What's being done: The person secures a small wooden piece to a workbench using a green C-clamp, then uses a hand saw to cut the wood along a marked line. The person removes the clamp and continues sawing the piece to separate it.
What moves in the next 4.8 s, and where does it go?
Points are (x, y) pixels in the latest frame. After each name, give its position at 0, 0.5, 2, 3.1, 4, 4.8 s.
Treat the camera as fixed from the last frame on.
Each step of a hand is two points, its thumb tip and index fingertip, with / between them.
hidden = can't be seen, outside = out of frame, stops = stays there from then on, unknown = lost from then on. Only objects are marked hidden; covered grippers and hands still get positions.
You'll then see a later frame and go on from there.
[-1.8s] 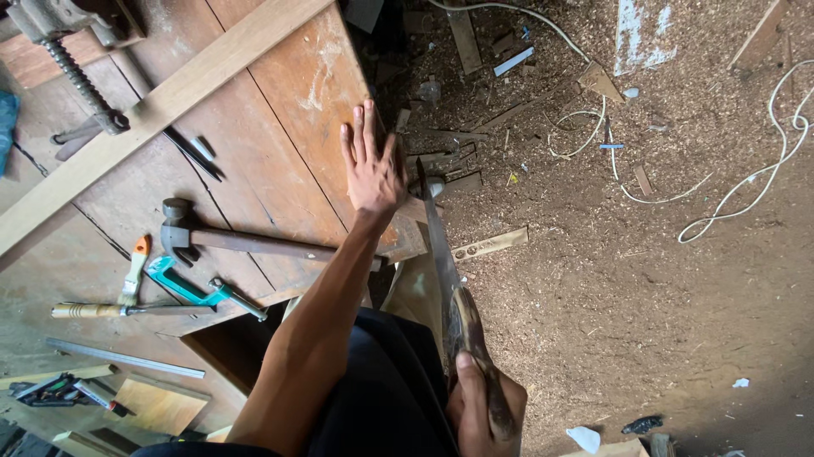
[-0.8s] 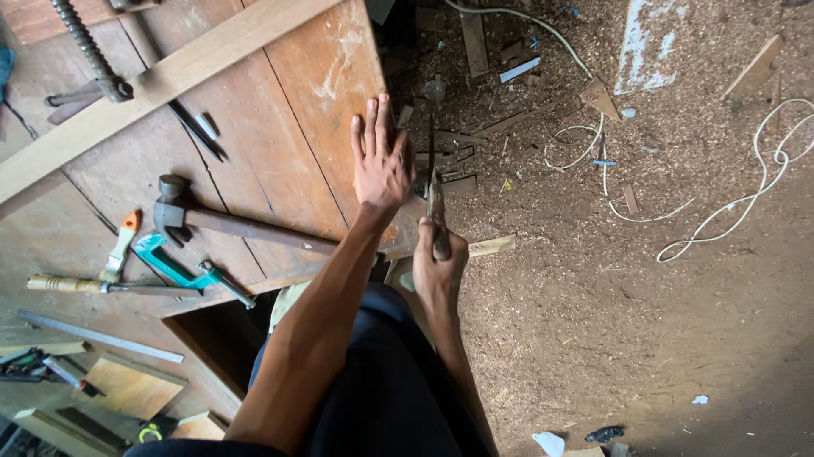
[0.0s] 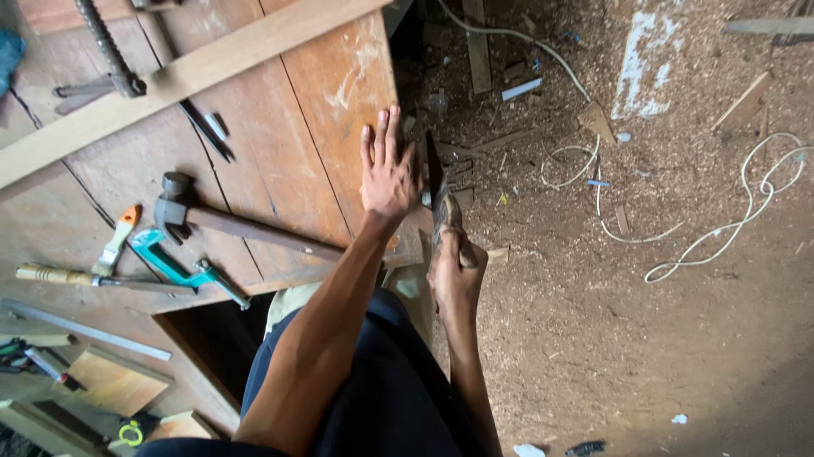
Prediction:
hand saw with wooden handle: (445, 206) (440, 194) (459, 244) (459, 237) (449, 205) (450, 195)
right hand: (444, 238)/(436, 265) (442, 233)/(432, 259) (472, 279)/(465, 309) (482, 273)/(472, 295) (464, 237)/(464, 267) (459, 219)/(455, 244)

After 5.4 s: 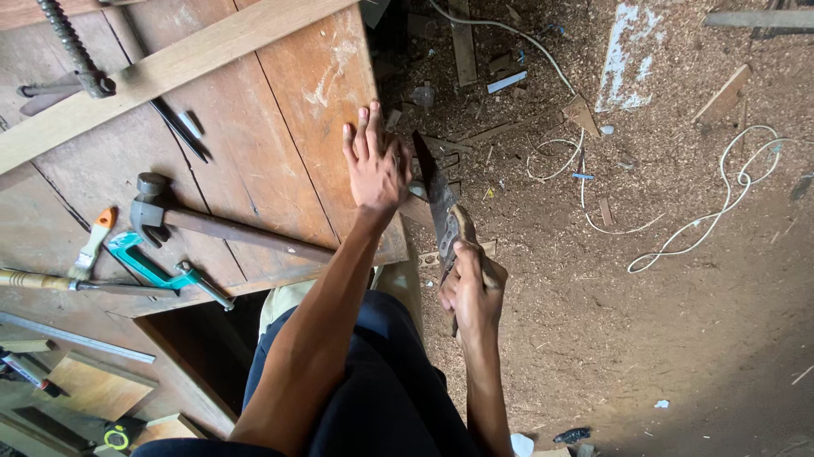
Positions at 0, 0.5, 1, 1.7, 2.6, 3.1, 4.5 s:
hand saw with wooden handle: (448, 222) (444, 221) (442, 221) (450, 225) (434, 201) (432, 208) (432, 184)
left hand: (404, 145)/(393, 136) (400, 145)/(390, 134) (399, 141)/(388, 136) (398, 139)/(387, 131) (399, 137)/(389, 128) (398, 137)/(387, 127) (392, 137)/(379, 128)
right hand: (462, 249)/(457, 277) (457, 248)/(453, 276) (454, 249)/(451, 275) (468, 249)/(462, 268) (447, 222)/(440, 236) (448, 223)/(447, 241) (433, 213)/(425, 236)

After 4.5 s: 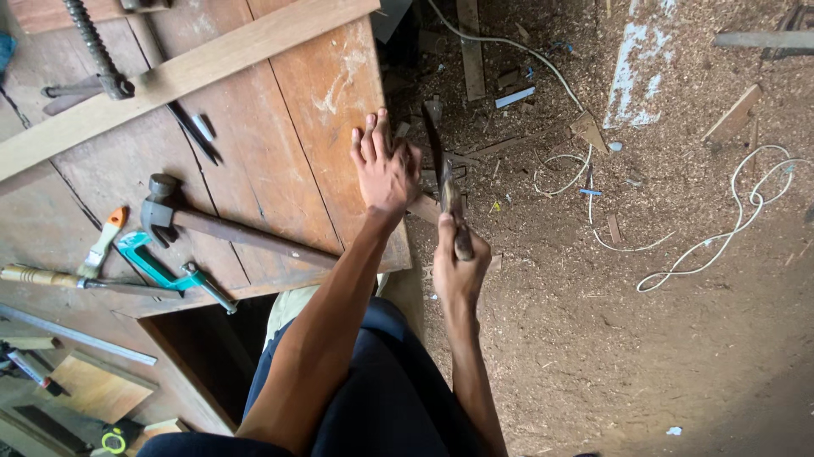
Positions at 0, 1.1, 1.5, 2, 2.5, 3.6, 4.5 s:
hand saw with wooden handle: (449, 190) (470, 190) (461, 188) (463, 183) (455, 181) (509, 210) (450, 230)
small flat wooden piece: (421, 206) (409, 196) (401, 186) (402, 190) (397, 194) (413, 211) (406, 202)
left hand: (411, 144)/(399, 136) (420, 216)/(417, 195) (411, 201)/(408, 190) (422, 204)/(432, 178) (418, 200)/(435, 179) (421, 162)/(412, 138) (415, 161)/(406, 132)
right hand: (449, 220)/(440, 243) (443, 225)/(452, 212) (434, 217)/(443, 211) (433, 216)/(442, 210) (431, 217)/(439, 210) (491, 241)/(482, 250) (457, 255)/(455, 278)

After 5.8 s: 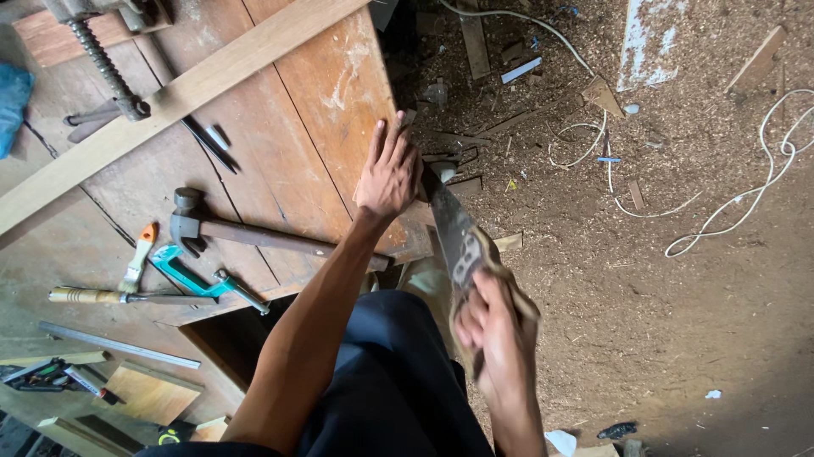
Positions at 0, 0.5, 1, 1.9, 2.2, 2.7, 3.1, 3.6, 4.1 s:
hand saw with wooden handle: (463, 251) (459, 244) (456, 241) (451, 213) (527, 208) (460, 187) stops
left hand: (418, 165)/(410, 147) (417, 168)/(411, 143) (419, 166)/(411, 146) (422, 164)/(410, 146) (422, 172)/(412, 148) (434, 187)/(417, 180) (435, 213)/(431, 202) (437, 209)/(432, 207) (431, 207)/(424, 206)
right hand: (479, 278)/(471, 288) (470, 265)/(463, 273) (468, 266)/(465, 277) (461, 233)/(464, 250) (491, 230)/(495, 250) (431, 229)/(450, 240) (429, 224)/(450, 230) (433, 226)/(452, 221) (432, 230)/(456, 238)

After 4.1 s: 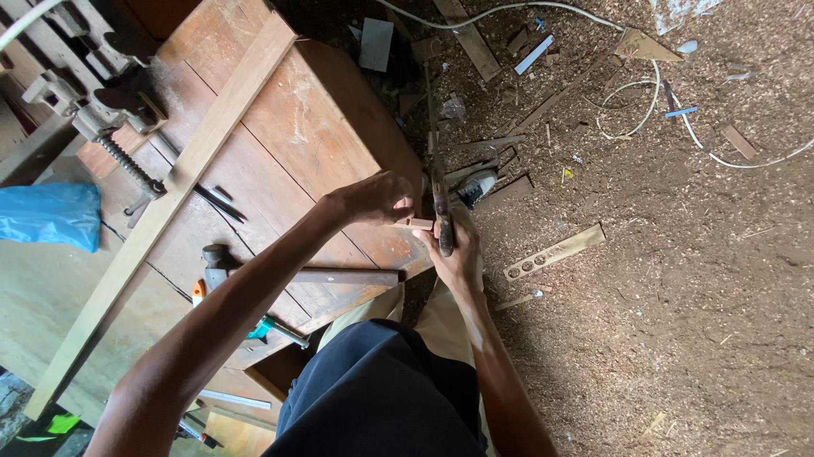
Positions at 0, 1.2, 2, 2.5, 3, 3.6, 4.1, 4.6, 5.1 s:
hand saw with wooden handle: (438, 188) (467, 208) (405, 200) (402, 201) (405, 203) (394, 184) (397, 183) (414, 182) (398, 176)
small flat wooden piece: (404, 223) (395, 197) (406, 196) (406, 194) (407, 196) (413, 194) (411, 199) (410, 190) (405, 196)
left hand: (413, 210)/(408, 211) (395, 170)/(385, 137) (399, 154)/(392, 124) stops
right hand: (419, 233)/(443, 237) (470, 253)/(463, 275) (424, 218)/(425, 256) (418, 224)/(415, 255) (423, 241)/(420, 270) (409, 202)/(405, 225) (408, 202)/(405, 220) (432, 192)/(435, 215) (409, 203)/(408, 227)

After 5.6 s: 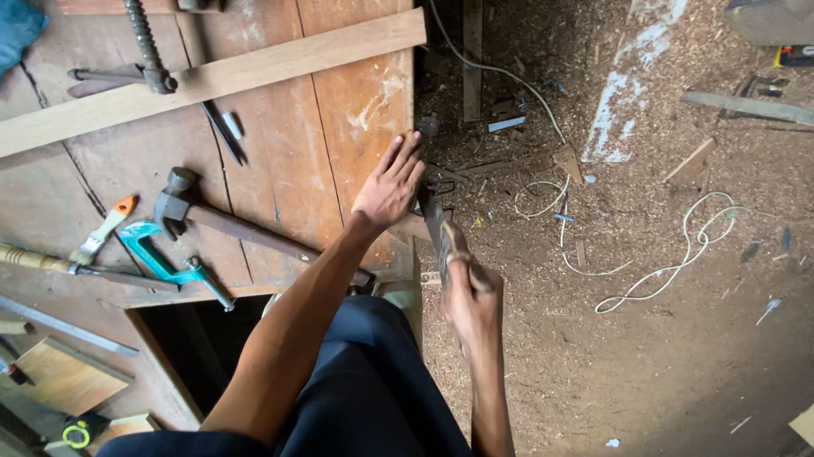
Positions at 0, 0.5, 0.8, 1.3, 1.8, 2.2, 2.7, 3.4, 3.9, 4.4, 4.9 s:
hand saw with wooden handle: (445, 236) (445, 232) (450, 233) (443, 227) (510, 213) (459, 201) (510, 224) (659, 278) (597, 289) (560, 283) (578, 280)
small flat wooden piece: (410, 225) (409, 226) (411, 231) (405, 223) (413, 222) (403, 224) (448, 269) (549, 341) (516, 304) (484, 274) (489, 288)
left hand: (413, 188)/(418, 157) (416, 186)/(417, 159) (417, 188)/(419, 160) (417, 180)/(417, 154) (416, 185)/(420, 156) (419, 182)/(418, 158) (446, 288)/(444, 255) (572, 378)/(607, 368) (494, 295)/(458, 231) (482, 287)/(477, 271) (483, 291)/(474, 280)
right hand: (448, 256)/(439, 265) (468, 252)/(464, 271) (474, 251)/(470, 274) (461, 246)/(453, 267) (493, 242)/(485, 260) (433, 235)/(444, 233) (481, 287)/(499, 263) (571, 373)/(606, 378) (541, 344)/(566, 354) (518, 313)/(537, 320) (526, 315)/(546, 331)

